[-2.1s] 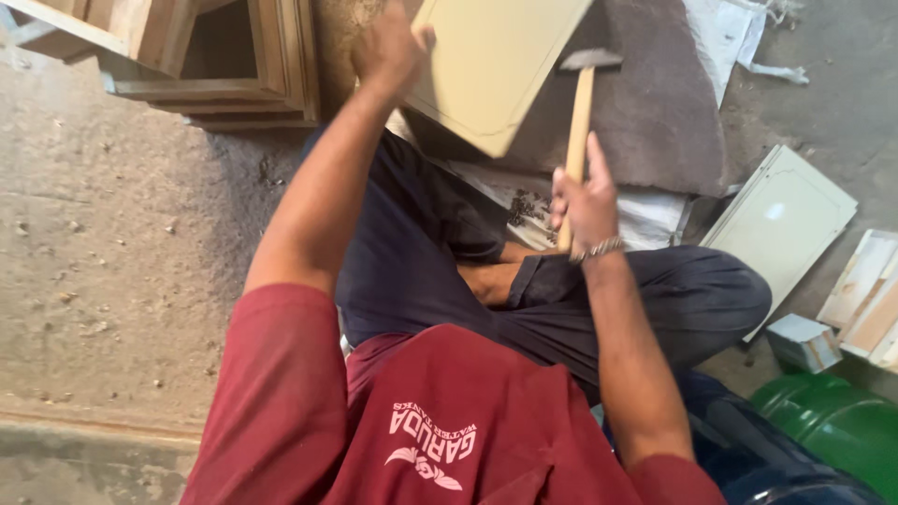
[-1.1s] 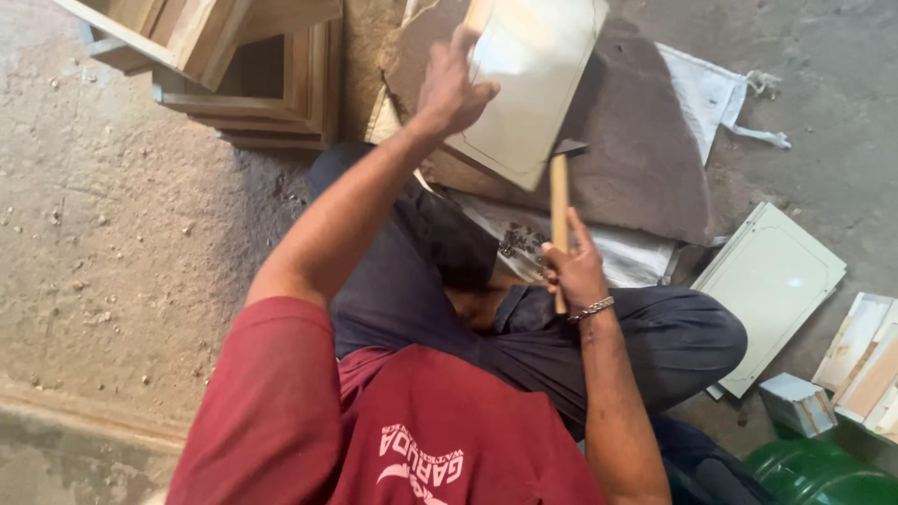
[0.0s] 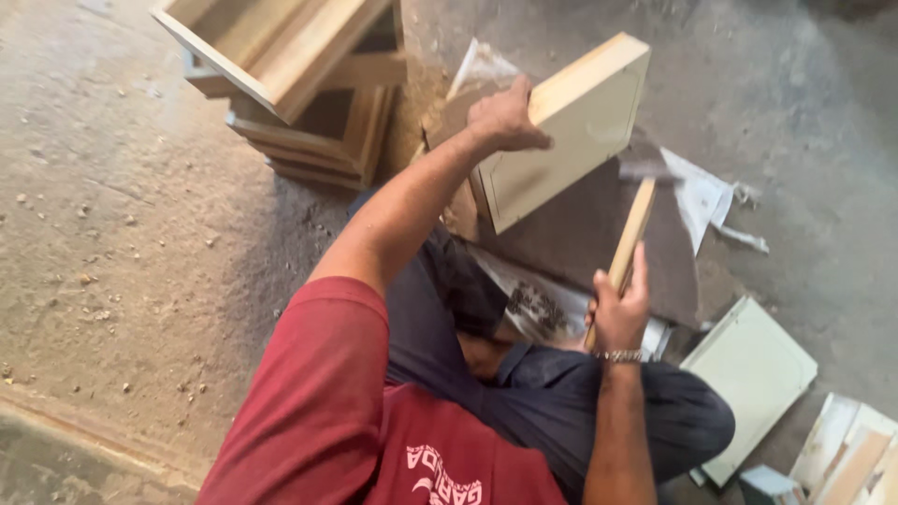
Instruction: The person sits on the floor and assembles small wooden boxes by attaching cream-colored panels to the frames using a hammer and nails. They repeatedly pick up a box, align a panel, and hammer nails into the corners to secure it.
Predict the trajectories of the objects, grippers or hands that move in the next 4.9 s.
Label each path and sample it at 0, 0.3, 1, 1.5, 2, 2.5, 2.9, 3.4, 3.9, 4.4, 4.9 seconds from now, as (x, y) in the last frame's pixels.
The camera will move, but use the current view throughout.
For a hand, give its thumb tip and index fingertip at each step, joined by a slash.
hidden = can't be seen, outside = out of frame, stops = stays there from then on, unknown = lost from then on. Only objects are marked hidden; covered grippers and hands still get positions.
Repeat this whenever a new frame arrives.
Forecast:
wooden-handled hammer: (630, 241) (636, 279) (611, 275) (612, 275) (615, 279) (618, 282) (619, 282) (620, 281) (624, 278) (618, 280) (626, 277)
wooden box with cream panel: (564, 133) (524, 140) (527, 186) stops
left hand: (543, 146)/(523, 94) (502, 163)/(474, 158) (487, 159)/(456, 142) (515, 193)/(497, 159) (533, 322)/(540, 317) (532, 324)/(534, 320) (530, 331)/(534, 320) (535, 320)/(541, 315) (545, 308)/(548, 310) (599, 176)/(603, 173) (601, 166)/(602, 162)
right hand: (597, 275)/(640, 243) (604, 299)/(642, 282) (586, 291)/(622, 272) (592, 289)/(621, 277) (598, 288)/(624, 277) (599, 291)/(625, 278) (599, 291)/(627, 280) (600, 291)/(628, 279) (600, 286)/(626, 268) (600, 287)/(627, 277) (605, 286)/(631, 276)

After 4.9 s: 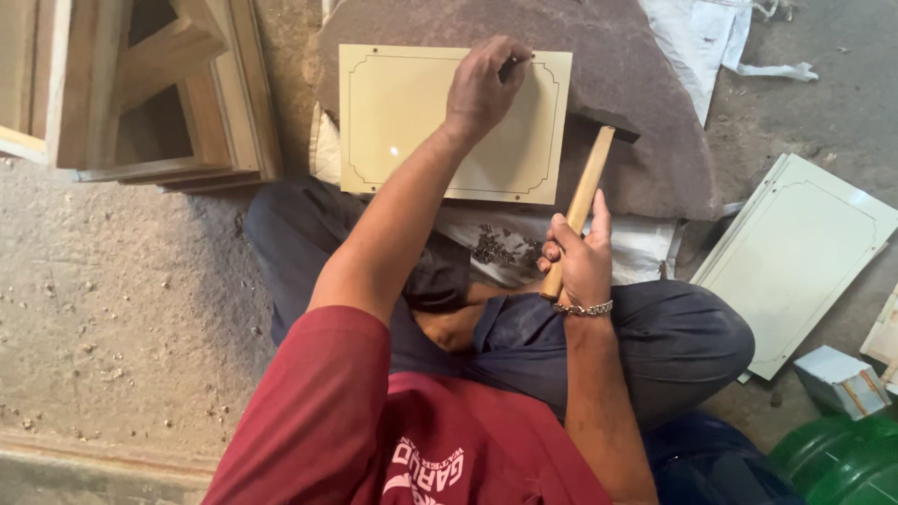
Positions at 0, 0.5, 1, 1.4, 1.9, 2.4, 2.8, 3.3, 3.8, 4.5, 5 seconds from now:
wooden-handled hammer: (585, 194) (578, 196) (573, 148) (567, 135) (555, 125) (546, 128) (555, 127) (755, 174) (639, 106) (587, 158) (599, 198)
left hand: (521, 57)/(520, 51) (527, 60)/(529, 51) (524, 59)/(529, 55) (515, 59)/(514, 38) (513, 60)/(500, 23) (517, 62)/(497, 15) (519, 57)/(498, 6) (485, 59)/(482, 6) (487, 54)/(478, 4) (486, 49)/outside (507, 277)/(510, 251)
right hand: (556, 217)/(597, 186) (552, 222)/(593, 190) (547, 217)/(595, 163) (551, 206)/(584, 149) (542, 197)/(565, 140) (544, 201)/(563, 144) (542, 201)/(565, 147) (609, 222)/(717, 194) (570, 185)/(624, 164) (562, 224)/(598, 185) (574, 220)/(613, 182)

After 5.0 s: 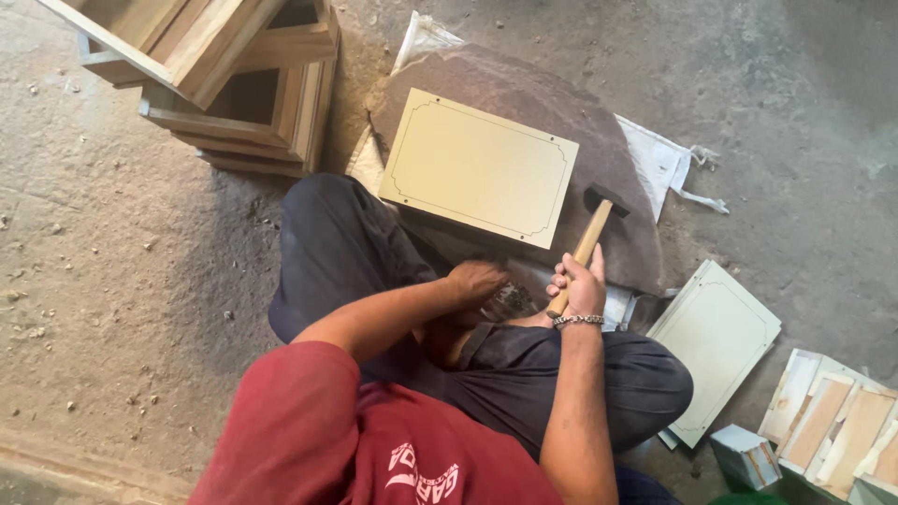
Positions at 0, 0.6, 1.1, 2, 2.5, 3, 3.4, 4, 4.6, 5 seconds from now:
wooden-handled hammer: (585, 247) (590, 242) (593, 242) (520, 181) (483, 150) (464, 137) (465, 136) (472, 124) (584, 122) (480, 110)
left hand: (492, 307)/(499, 285) (504, 264)/(514, 265) (440, 99)/(441, 93) (437, 102)/(439, 94) (439, 103)/(440, 98) (435, 99)/(416, 64) (433, 98)/(411, 64) (432, 99)/(408, 66) (422, 102)/(405, 73) (420, 105)/(394, 73)
right hand: (567, 258)/(594, 239) (572, 254)/(596, 234) (575, 258)/(600, 236) (503, 247)/(535, 205) (479, 215)/(498, 166) (468, 198)/(477, 147) (472, 195)/(479, 144) (474, 195)/(484, 145) (534, 158)/(587, 125) (477, 181)/(488, 141)

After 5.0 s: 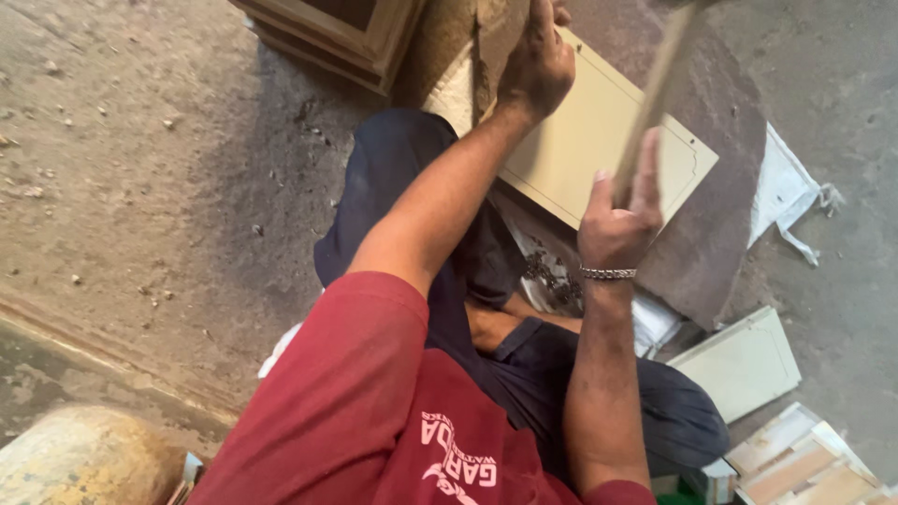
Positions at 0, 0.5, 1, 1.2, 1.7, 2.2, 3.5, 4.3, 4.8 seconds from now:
wooden-handled hammer: (658, 91) (623, 105) (702, 257) (690, 273) (699, 288) (669, 294) (686, 275) (791, 490) (791, 490)
wooden box with cream panel: (603, 146) (603, 146) (603, 146) (615, 150) (619, 141) (628, 156) (668, 168) outside outside
left hand: (556, 41)/outside (548, 41)/outside (554, 32)/(557, 16) (534, 34)/(522, 6) (544, 61)/(545, 43) (553, 69)/(563, 45) (598, 50)/(583, 55) (663, 292)/(672, 308) (607, 343)/(613, 326)
right hand: (605, 176)/(654, 138) (578, 180)/(615, 130) (642, 289)/(710, 276) (636, 296)/(690, 283) (659, 300)/(698, 288) (624, 305)/(664, 287) (634, 281)/(655, 282) (688, 427)/(716, 382) outside

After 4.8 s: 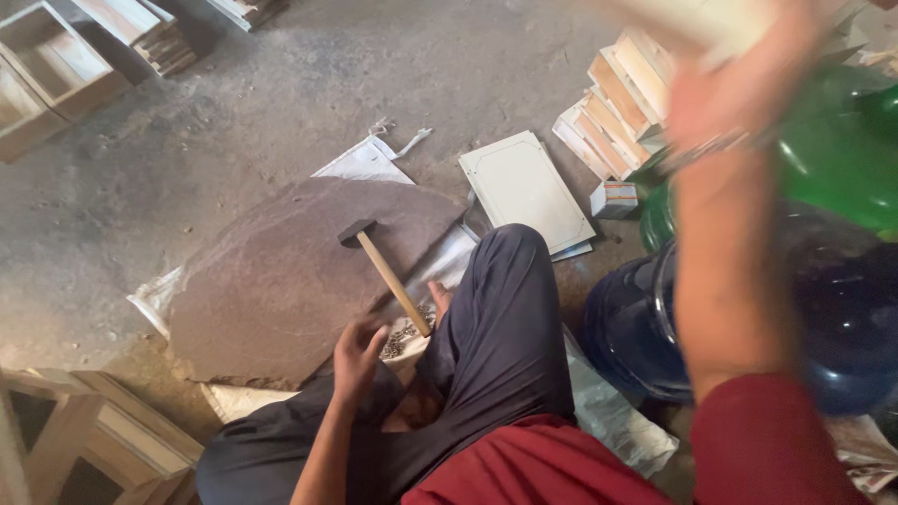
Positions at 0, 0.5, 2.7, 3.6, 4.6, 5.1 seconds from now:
wooden-handled hammer: (387, 274) (387, 274) (356, 262) (338, 293) (318, 271) (351, 308)
open wooden box: hidden hidden (191, 313) (229, 336) (181, 360) (181, 369)
left hand: (390, 330)/(381, 322) (371, 329)/(366, 325) (248, 377)/(228, 389) (195, 318)/(191, 321) (191, 358)/(171, 343) (197, 405)/(65, 438)
right hand: (650, 45)/(667, 9) (685, 18)/outside (375, 293)/(376, 286) (349, 294)/(350, 297) (343, 322)/(353, 294) (371, 362)/(370, 327)

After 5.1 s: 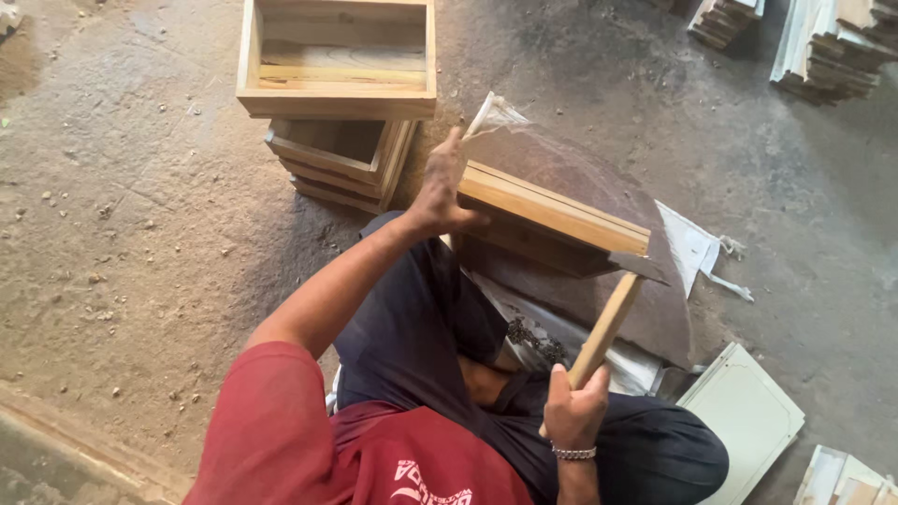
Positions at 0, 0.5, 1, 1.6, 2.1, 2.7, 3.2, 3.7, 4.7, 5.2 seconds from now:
wooden-handled hammer: (603, 330) (595, 251) (550, 234) (645, 308) (630, 306) stops
open wooden box: (550, 217) (596, 222) (592, 218) (534, 223) (559, 215) (563, 227) (543, 240) stops
cream panel with black border: (741, 421) (741, 421) (741, 421) (741, 421) (741, 421) (743, 437) (780, 431) (747, 298) (550, 222) (549, 226)
left hand: (488, 217)/(456, 131) (512, 208)/(516, 183) (510, 211)/(515, 174) (470, 212)/(468, 214) (511, 248)/(512, 217) (503, 262)/(512, 262) (484, 271)/(497, 268) (508, 233)/(507, 204) (486, 174)/(484, 166) (480, 154)/(476, 156)
right hand: (560, 366)/(588, 353) (555, 305)/(594, 285) (521, 279)/(547, 274) (609, 316)/(622, 310) (643, 329)/(669, 330) (695, 459)/(736, 481) (801, 479)/(819, 498) (797, 364)/(807, 349) (574, 296)/(612, 268) (574, 298)/(599, 274)

